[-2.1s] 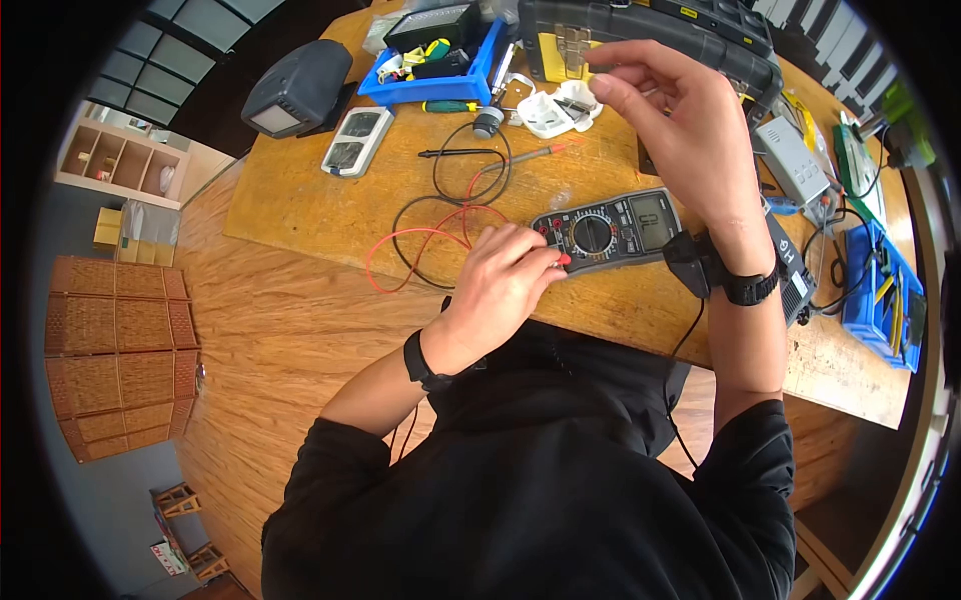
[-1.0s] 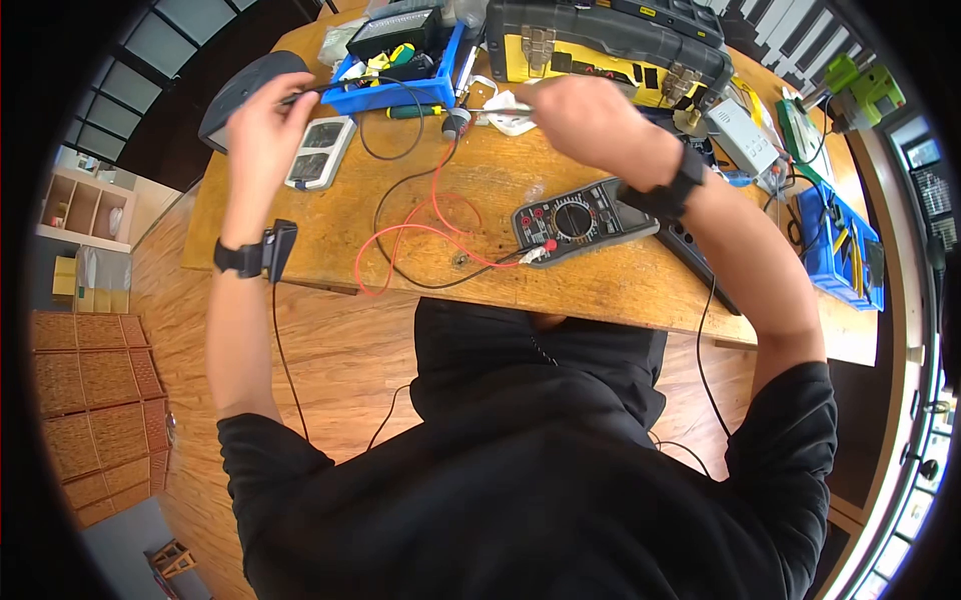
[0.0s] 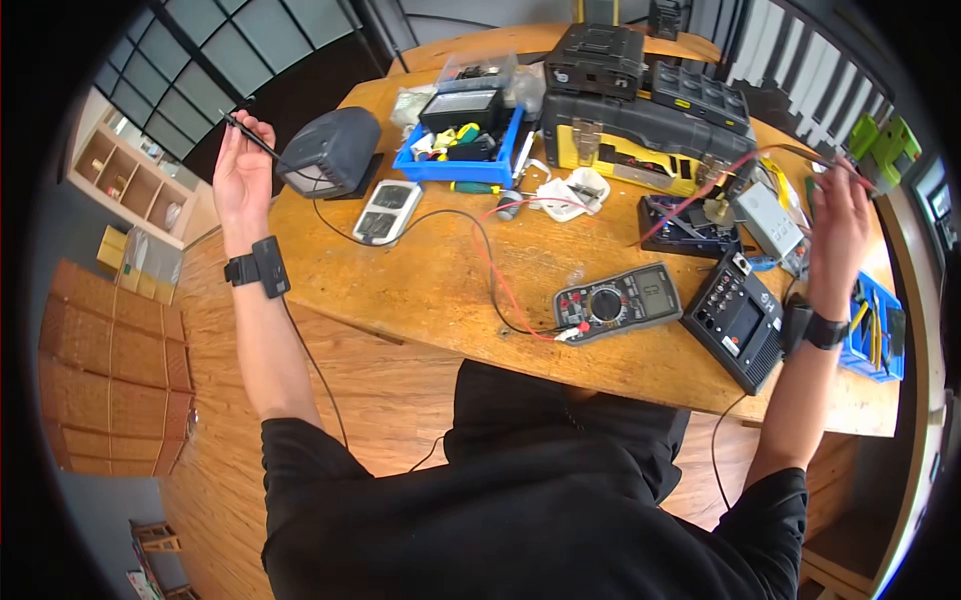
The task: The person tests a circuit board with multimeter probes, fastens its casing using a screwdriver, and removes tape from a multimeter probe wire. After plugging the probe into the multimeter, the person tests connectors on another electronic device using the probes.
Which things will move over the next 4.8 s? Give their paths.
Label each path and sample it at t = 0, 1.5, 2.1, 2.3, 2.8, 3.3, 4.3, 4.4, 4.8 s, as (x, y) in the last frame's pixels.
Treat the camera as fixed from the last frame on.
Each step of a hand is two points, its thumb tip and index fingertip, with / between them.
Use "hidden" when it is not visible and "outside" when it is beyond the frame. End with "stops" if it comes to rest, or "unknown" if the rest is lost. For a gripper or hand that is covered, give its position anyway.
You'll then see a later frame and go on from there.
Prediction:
red multimeter probe: (838, 167) (682, 206) (686, 216) (680, 220) (684, 218) (626, 294) (297, 273) (267, 289) (182, 393)
black multimeter probe: (252, 136) (638, 177) (626, 170) (618, 159) (638, 187) (592, 253) (328, 296) (302, 307) (272, 388)
black monitor device marked HQ: (742, 321) (742, 321) (742, 321) (742, 321) (742, 321) (742, 321) (742, 315) (750, 309) (651, 209)
left hand: (232, 133)/(235, 117) (626, 186)/(629, 165) (616, 186)/(621, 163) (598, 174)/(601, 149) (624, 196)/(629, 177) (622, 286)/(613, 219) (315, 282)/(321, 270) (284, 294)/(288, 279) (205, 400)/(209, 399)
right hand: (838, 172)/(832, 157) (670, 214)/(661, 189) (670, 219)/(667, 193) (667, 225)/(664, 198) (670, 225)/(668, 199) (614, 314)/(620, 273) (740, 374)/(760, 293) (744, 369)/(768, 288) (679, 304)/(664, 179)

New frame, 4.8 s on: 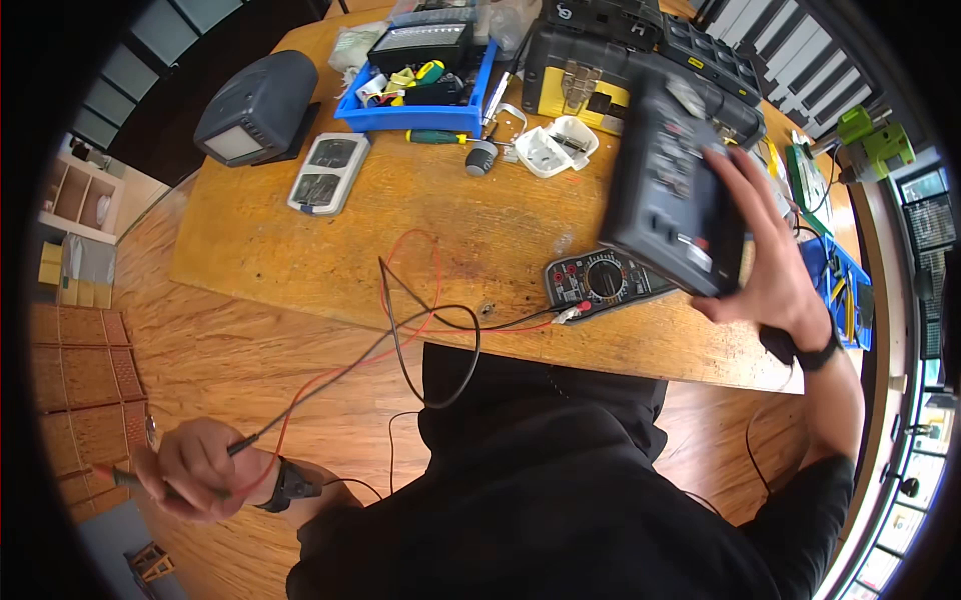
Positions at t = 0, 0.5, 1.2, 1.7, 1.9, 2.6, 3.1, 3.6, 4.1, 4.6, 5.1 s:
grey digital multimeter: (613, 279) (613, 279) (613, 279) (624, 287) (713, 281) (759, 210) (788, 213) (827, 261) (758, 221) (753, 230) (756, 235)
red multimeter probe: (132, 480) outside (206, 544) (274, 510) (323, 483) (606, 297) (731, 277) (753, 229) (680, 229) stops
black multimeter probe: (228, 450) (255, 535) (305, 486) (388, 457) (429, 444) (622, 364) (715, 287) hidden hidden hidden hidden
black monitor device marked HQ: (679, 183) (396, 234) (438, 228) stops
blue-handled screwdriver: (775, 253) (775, 253) (775, 253) (775, 253) (775, 253) (775, 253) (775, 253) (753, 238) (655, 248) stops
left hand: (160, 493)/(164, 486) outside (272, 561)/(260, 548) (315, 537)/(307, 506) (408, 561)/(396, 522) (616, 365)/(609, 347) (732, 305)/(728, 283) (736, 242)/(731, 237) (663, 253)/(662, 235) stops
right hand: (703, 292)/(712, 157) (435, 292)/(395, 196) (595, 322)/(554, 220) (691, 322)/(679, 263) (758, 305)/(748, 260) (790, 233)/(773, 188) (814, 238)/(804, 194) (842, 283)/(846, 243) (790, 227)/(773, 202) (779, 226)/(758, 208) (783, 228)/(761, 208)

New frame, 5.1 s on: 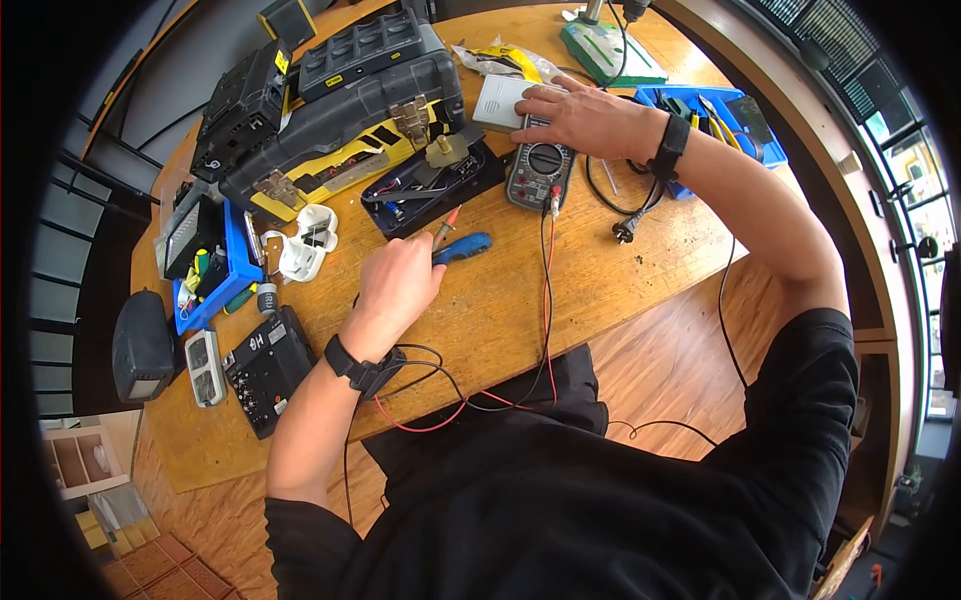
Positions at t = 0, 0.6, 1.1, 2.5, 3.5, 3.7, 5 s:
grey digital multimeter: (545, 156) (543, 112) (533, 123) (530, 111) stops
red multimeter probe: (440, 235) (446, 232) (393, 212) (302, 359) (372, 345) (367, 349) (640, 323)
black multimeter probe: hidden hidden hidden (318, 398) (330, 361) (330, 360) (624, 326)
left hand: (438, 270)/(424, 254) (443, 265)/(428, 253) (398, 246)/(377, 232) (338, 386)/(346, 371) (343, 355)/(333, 343) (344, 357)/(337, 344) (299, 423)/(265, 333)
right hand: (558, 129)/(515, 132) (563, 92)/(512, 89) (559, 102)/(504, 99) (453, 333)/(420, 284) (380, 357)/(368, 341) (381, 360)/(368, 341) (623, 360)/(598, 362)

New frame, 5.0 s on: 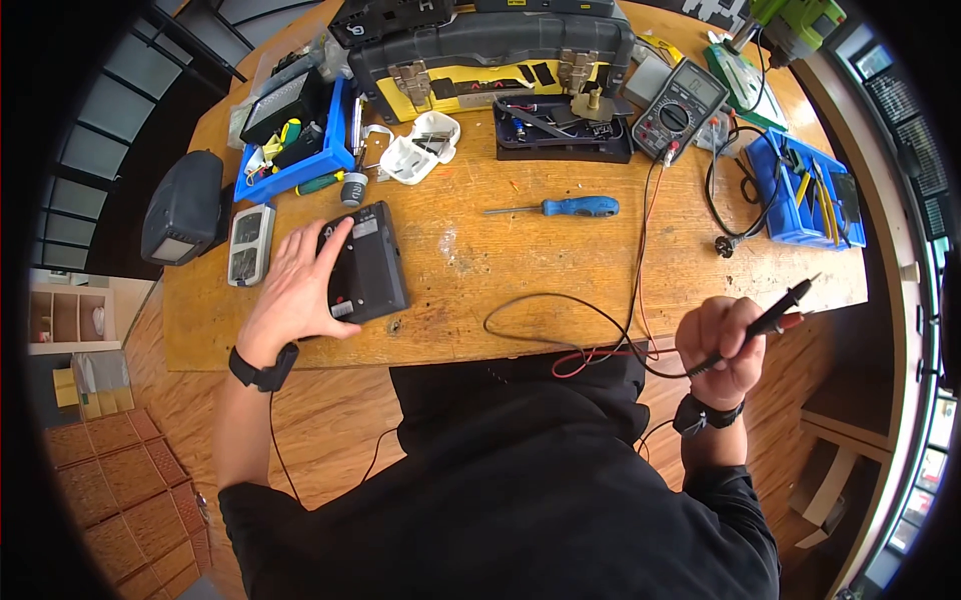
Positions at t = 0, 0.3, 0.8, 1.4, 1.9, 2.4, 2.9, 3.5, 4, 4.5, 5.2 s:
red multimeter probe: (772, 325) (787, 357) (703, 339) (528, 277) (462, 253) (449, 210) (550, 167) (510, 155) (512, 160) (513, 162) (507, 194)
black multimeter probe: (758, 324) (772, 358) (689, 331) (505, 284) (443, 285) (372, 236) (379, 163) (386, 175) (394, 176) (378, 175) (405, 182)
black monitor device marked HQ: (348, 267) (430, 290) (514, 220) (505, 224) stops
left hand: (348, 329)/(348, 220) (425, 346)/(451, 233) (510, 281)/(533, 175) (500, 297)/(523, 272) (425, 268)/(438, 236) (373, 240)/(372, 214) (404, 163)/(404, 147) (406, 172)/(410, 163) (413, 173)/(417, 165) (395, 176)/(401, 168) (430, 189)/(422, 187)
right hand: (756, 352)/(720, 350) (762, 392)/(722, 392) (695, 372)/(649, 383) (502, 293)/(498, 324) (444, 262)/(442, 285) (447, 229)/(443, 180) (545, 182)/(503, 145) (480, 158)/(484, 154) (482, 163)/(489, 157) (483, 168)/(488, 162) (480, 199)/(486, 189)

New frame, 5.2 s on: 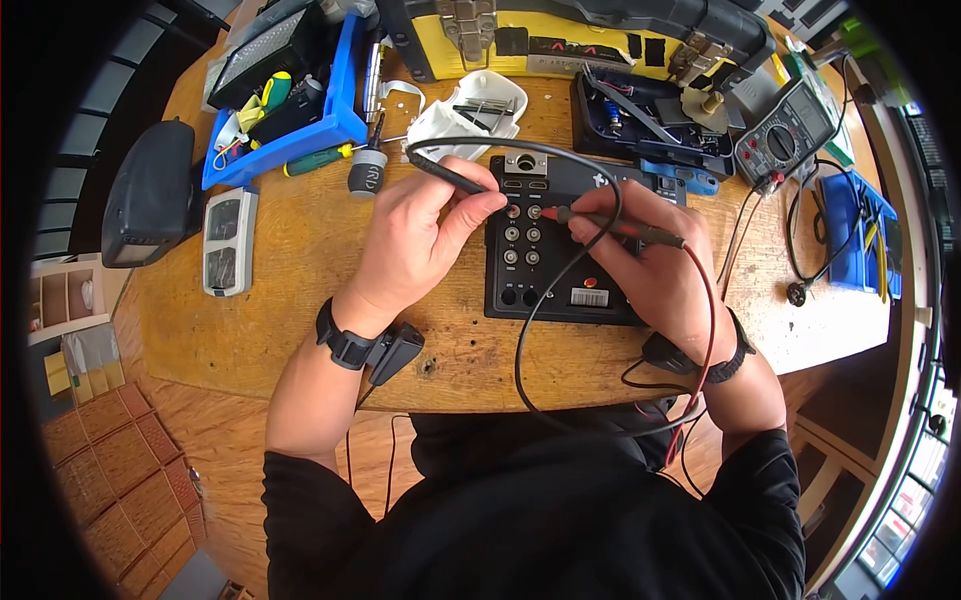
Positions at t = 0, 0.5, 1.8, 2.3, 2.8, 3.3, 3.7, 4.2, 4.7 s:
red multimeter probe: (619, 226) (562, 207) (565, 165) (567, 162) (563, 169) (561, 172) (566, 166) (567, 166) (598, 205)
black multimeter probe: (458, 180) (494, 183) (518, 206) (521, 212) (481, 193) (447, 188) (494, 203) (482, 180) (483, 178)
left hand: (500, 198)/(485, 190) (513, 209)/(504, 193) (537, 256)/(521, 234) (540, 264)/(520, 239) (504, 239)/(494, 221) (506, 237)/(500, 218) (513, 236)/(508, 217) (508, 210)/(499, 195) (508, 207)/(499, 193)
right hand: (578, 226)/(587, 212) (538, 223)/(544, 198) (552, 204)/(549, 183) (552, 206)/(546, 183) (551, 203)/(549, 183) (557, 200)/(546, 181) (540, 208)/(547, 181) (543, 207)/(550, 186) (557, 231)/(566, 215)

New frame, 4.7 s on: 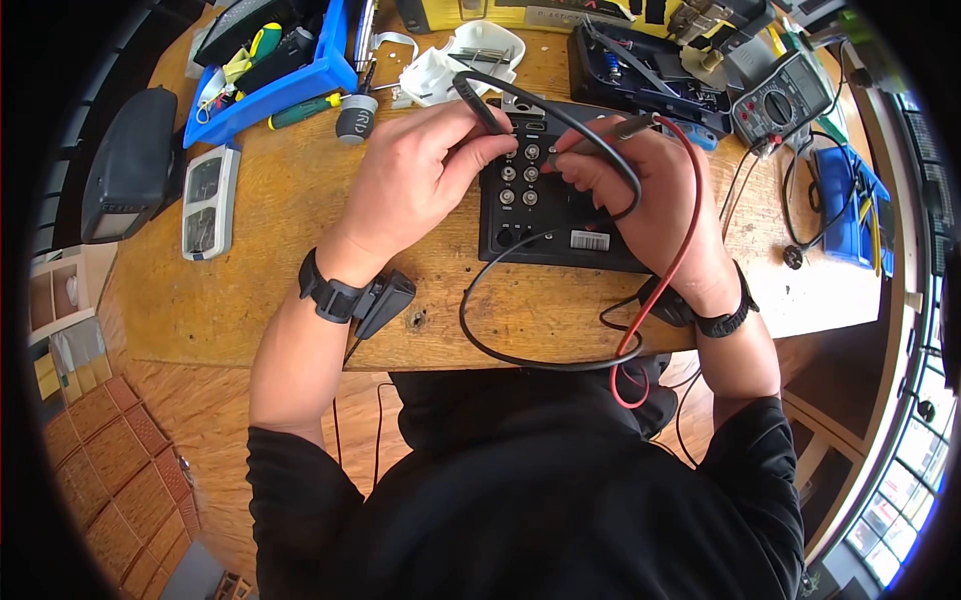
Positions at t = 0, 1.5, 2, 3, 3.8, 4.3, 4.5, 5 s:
red multimeter probe: (604, 139) (596, 144) (597, 143) (700, 142) (716, 196) (716, 195) (715, 193) hidden
black multimeter probe: (482, 111) (461, 117) (460, 146) (457, 183) (466, 214) stops
left hand: (508, 141)/(499, 127) (497, 147)/(492, 136) (504, 175)/(499, 167) (498, 205)/(514, 177) (516, 242)/(522, 222) (512, 233)/(517, 212) (507, 234)/(515, 214) (511, 241)/(519, 225)
right hand: (561, 164)/(570, 149) (557, 173)/(567, 153) (558, 171)/(571, 155) (645, 121)/(655, 105) (683, 180)/(684, 178) stops

